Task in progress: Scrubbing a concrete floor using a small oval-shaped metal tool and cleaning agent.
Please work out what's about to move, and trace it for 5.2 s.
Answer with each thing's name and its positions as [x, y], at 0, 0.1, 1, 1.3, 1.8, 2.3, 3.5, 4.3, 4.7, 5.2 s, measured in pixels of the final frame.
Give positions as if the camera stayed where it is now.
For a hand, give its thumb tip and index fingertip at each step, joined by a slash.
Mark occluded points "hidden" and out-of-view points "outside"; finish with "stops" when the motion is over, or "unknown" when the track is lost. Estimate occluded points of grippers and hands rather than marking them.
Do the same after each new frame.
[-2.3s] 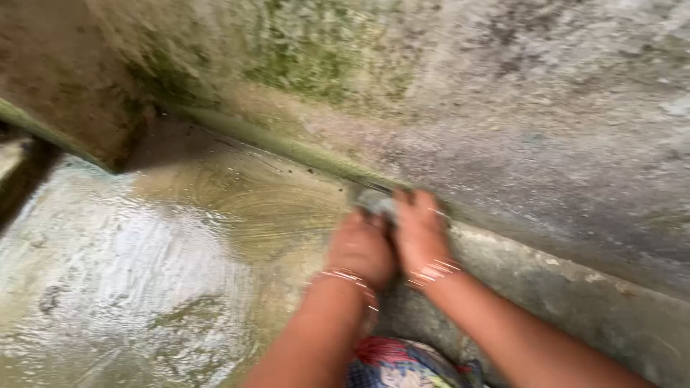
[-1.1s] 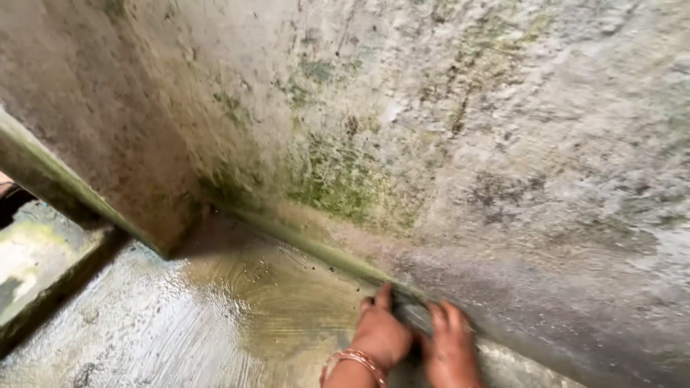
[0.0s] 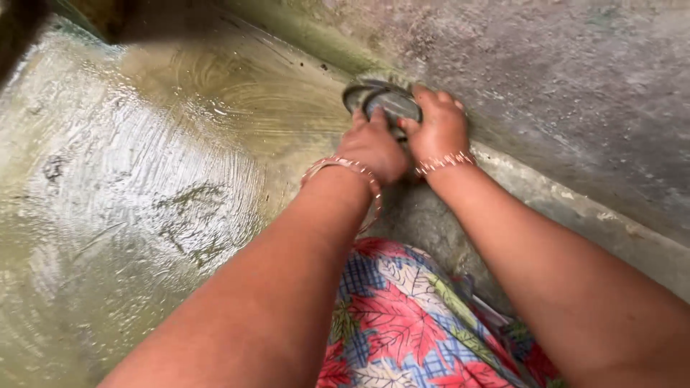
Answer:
oval grey scrub brush: [386, 106] [419, 124] [411, 133] [508, 177] [550, 205] [420, 147] [370, 59] [282, 118] [268, 243] [205, 234]
left hand: [405, 153]/[371, 104] [402, 157]/[385, 115] [382, 180]/[367, 121] [345, 187]/[323, 121] [299, 223]/[259, 134] [471, 181]/[464, 113] [367, 175]/[338, 114] [226, 208]/[188, 155] [174, 233]/[123, 188] [93, 324]/[32, 294]
right hand: [407, 125]/[419, 91] [430, 140]/[447, 115] [425, 146]/[449, 116] [513, 191]/[535, 165] [560, 216]/[580, 190] [422, 162]/[430, 133] [390, 78]/[406, 46] [292, 121]/[278, 64] [281, 248]/[251, 185] [217, 259]/[178, 200]

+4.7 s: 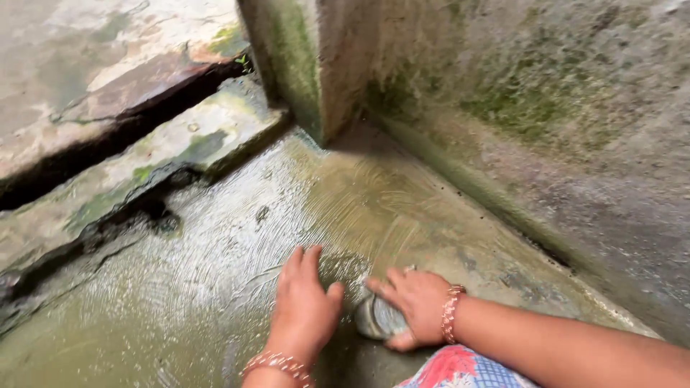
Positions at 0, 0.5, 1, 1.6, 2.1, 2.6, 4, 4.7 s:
oval grey scrub brush: [386, 319] [345, 294] [335, 287] [255, 330] [225, 288] [229, 297] [236, 277] outside
left hand: [336, 285]/[314, 244] [257, 335]/[232, 297] outside/[169, 359] outside outside outside outside/[101, 370] outside
right hand: [397, 327]/[384, 268] [347, 318]/[333, 262] [328, 315]/[329, 260] [262, 363]/[242, 288] [220, 317]/[202, 257] [239, 315]/[208, 265] [241, 304]/[210, 251] outside

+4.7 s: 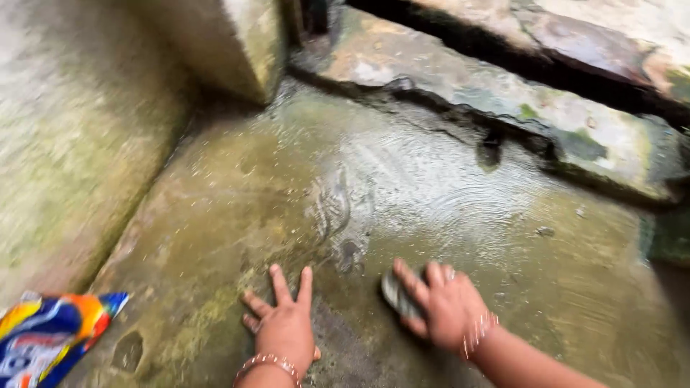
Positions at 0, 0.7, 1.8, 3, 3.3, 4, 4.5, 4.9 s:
oval grey scrub brush: [405, 299] [367, 269] [236, 280] [278, 298] [279, 302] [273, 333] [255, 315] outside
left hand: [313, 356]/[306, 271] [318, 315]/[304, 264] outside/[210, 369] outside/[212, 361] [269, 332]/[247, 290] [312, 370]/[299, 286] [273, 334]/[226, 289] outside/[261, 379]
right hand: [405, 316]/[399, 257] [359, 293]/[359, 237] [247, 315]/[227, 275] [359, 323]/[362, 280] [355, 327]/[359, 281] stops

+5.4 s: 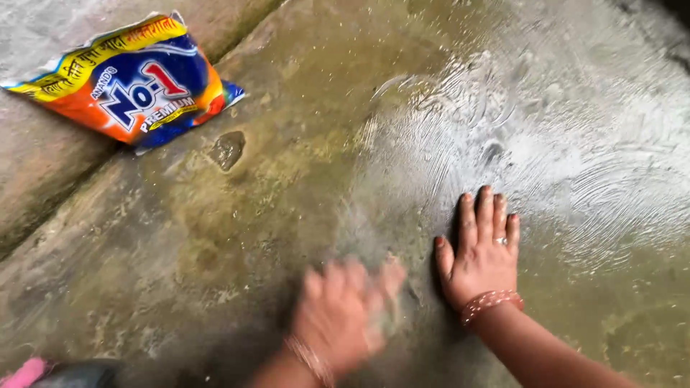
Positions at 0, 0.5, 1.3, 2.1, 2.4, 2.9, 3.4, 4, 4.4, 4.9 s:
oval grey scrub brush: [364, 302] [382, 233] [353, 95] [389, 114] [405, 323] [464, 338] [508, 305] [491, 227] outside [570, 383]
left hand: [359, 293]/[345, 243] [392, 230]/[376, 191] [369, 117]/[345, 87] [403, 156]/[394, 106] [381, 326]/[395, 286] [454, 370]/[500, 329] [504, 336]/[529, 284] [506, 278]/[506, 217] outside [575, 387]/[607, 340]
right hand: [439, 242]/[469, 198] [439, 248]/[466, 200] [439, 248]/[466, 202] [444, 244]/[472, 201] [440, 241]/[467, 198] [522, 340]/[557, 270] [572, 361]/[590, 289] [651, 320]/[599, 233] outside/[687, 320] outside

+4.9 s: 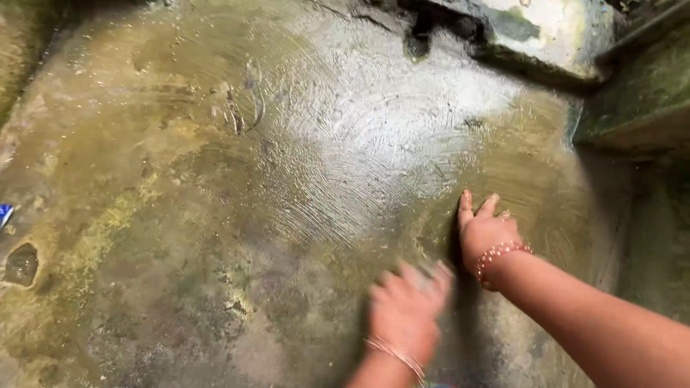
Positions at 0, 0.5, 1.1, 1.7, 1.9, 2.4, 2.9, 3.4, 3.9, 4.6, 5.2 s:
oval grey scrub brush: [424, 288] [294, 270] [350, 318] [343, 317] [145, 288] [251, 163] [324, 231] [327, 155] [276, 265] [272, 195] [197, 107]
left hand: [410, 292]/[410, 245] [298, 273]/[263, 224] [331, 323]/[315, 293] [227, 304]/[186, 301] [196, 304]/[166, 279] [283, 191]/[261, 153] [310, 234]/[300, 180] [320, 166]/[297, 123] [213, 248]/[173, 230] [268, 207]/[243, 190] [218, 135]/[179, 121]
right hand: [472, 262]/[468, 188] [460, 273]/[465, 191] [434, 267]/[439, 190] [412, 281]/[416, 197] [412, 281]/[417, 195] [410, 266]/[410, 187] [372, 227]/[354, 152] [373, 231]/[356, 151] stops

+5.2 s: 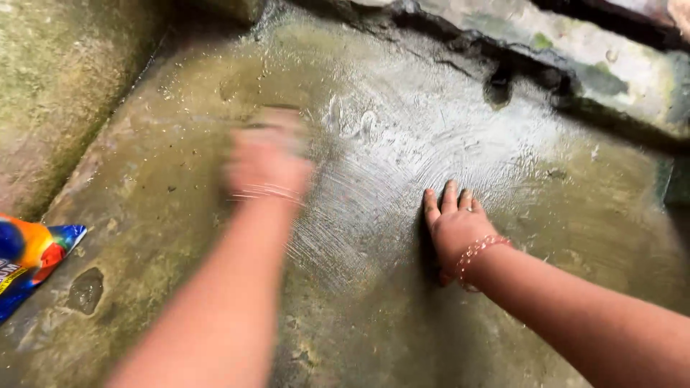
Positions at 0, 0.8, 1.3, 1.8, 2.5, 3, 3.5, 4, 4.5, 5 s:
oval grey scrub brush: [278, 135] [147, 303] [175, 224] [188, 105] [126, 123] [162, 76] [163, 72] [168, 52] [197, 44] [184, 61]
left hand: [295, 164]/[259, 147] [222, 275]/[210, 254] [227, 230]/[184, 199] [216, 124]/[180, 86] [169, 132]/[125, 97] [194, 94]/[161, 57] [194, 92]/[160, 56] [198, 77]/[166, 40] [218, 70]/[192, 43] [218, 80]/[190, 49]
right hand: [452, 283]/[433, 187] [456, 283]/[434, 186] [441, 278]/[429, 184] [335, 236]/[318, 147] [327, 195]/[313, 145] [310, 198]/[283, 116] [298, 182]/[276, 112] [298, 175]/[273, 109] [287, 179]/[271, 110] [292, 184]/[269, 108]

